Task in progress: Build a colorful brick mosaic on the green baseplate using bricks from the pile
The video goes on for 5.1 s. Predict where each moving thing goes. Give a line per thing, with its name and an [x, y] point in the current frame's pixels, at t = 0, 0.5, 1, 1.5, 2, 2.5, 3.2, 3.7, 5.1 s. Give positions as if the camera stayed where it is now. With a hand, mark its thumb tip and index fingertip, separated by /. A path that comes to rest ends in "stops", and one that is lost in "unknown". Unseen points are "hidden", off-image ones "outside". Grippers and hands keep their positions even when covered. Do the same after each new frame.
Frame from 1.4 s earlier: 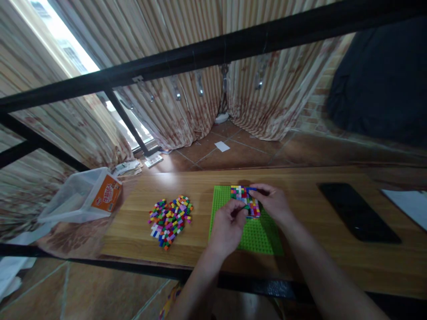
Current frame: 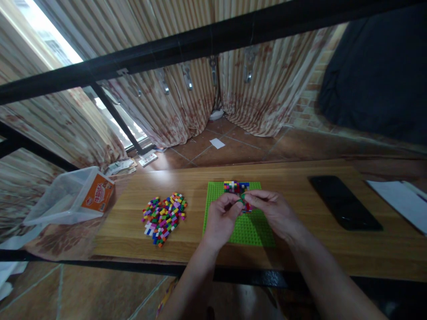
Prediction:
small green brick: [242, 196] [249, 187] hidden hidden hidden hidden hidden hidden hidden
small green brick: hidden hidden hidden [231, 197] [234, 197] [255, 192] [251, 191] hidden hidden
left hand: [245, 203]/[244, 205] [234, 198]/[232, 199] [231, 197]/[229, 199] [234, 199]/[233, 199] [236, 199]/[235, 197] [234, 197]/[235, 195] [224, 199]/[225, 194] [224, 200]/[224, 195] [228, 205]/[231, 197]
right hand: [244, 196]/[240, 196] [250, 188]/[248, 188] [245, 185]/[247, 183] [243, 186]/[244, 184] [241, 196]/[238, 195] [255, 191]/[254, 195] [251, 189]/[253, 194] [246, 188]/[250, 185] [246, 187]/[249, 185]

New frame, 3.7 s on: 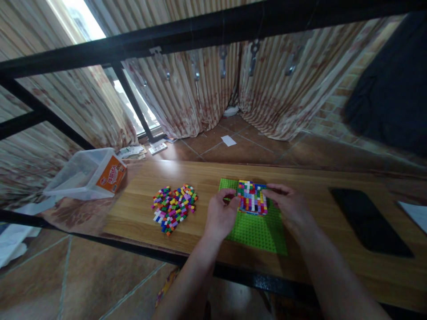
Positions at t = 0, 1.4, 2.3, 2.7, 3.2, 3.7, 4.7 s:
small purple brick: hidden hidden hidden hidden hidden [197, 191] [262, 197]
small pale pink brick: hidden hidden hidden hidden hidden [192, 195] [246, 193]
left hand: [237, 198]/[238, 194] [241, 204]/[244, 197] [186, 180]/[185, 177] [137, 193]/[135, 191] [125, 197]/[121, 195] [193, 194]/[196, 196] [249, 194]/[247, 202]
right hand: [261, 189]/[265, 186] [262, 189]/[264, 187] [258, 187]/[260, 185] [195, 208]/[197, 200] [165, 208]/[165, 202] [193, 198]/[194, 177] [264, 194]/[260, 194]

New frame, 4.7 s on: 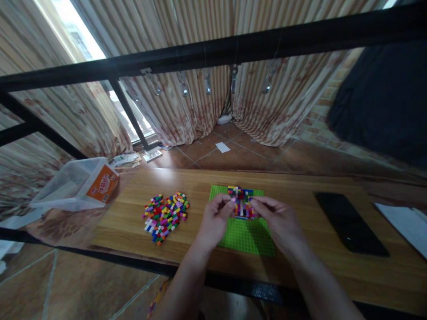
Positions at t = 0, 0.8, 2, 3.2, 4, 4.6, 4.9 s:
small purple brick: [250, 204] [246, 193] hidden hidden hidden hidden hidden
small pale pink brick: [234, 200] [220, 196] [231, 200] hidden hidden hidden hidden
left hand: [237, 201]/[235, 208] [225, 196]/[222, 202] [232, 204]/[232, 206] [232, 204]/[232, 205] [231, 205]/[231, 206] [233, 205]/[232, 205] [236, 205]/[234, 204]
right hand: [251, 201]/[248, 201] [247, 194]/[246, 195] [242, 195]/[239, 194] [256, 193]/[256, 198] [246, 194]/[248, 192] [246, 197]/[243, 197] [236, 204]/[234, 205]

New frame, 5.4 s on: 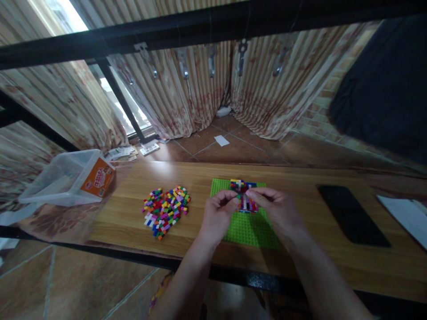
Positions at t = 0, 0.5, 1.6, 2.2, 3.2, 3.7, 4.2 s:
small green brick: [239, 196] [236, 196] [234, 196] [235, 198] [251, 194] hidden hidden
left hand: [242, 200]/[240, 199] [238, 199]/[237, 198] [237, 200]/[236, 198] [239, 202]/[238, 199] [246, 203]/[243, 194] [234, 198]/[233, 195] [232, 199]/[232, 195]
right hand: [248, 192]/[246, 193] [255, 186]/[253, 189] [251, 186]/[255, 183] [249, 186]/[251, 183] [252, 193]/[250, 196] [250, 189]/[247, 191] [252, 190]/[249, 190]

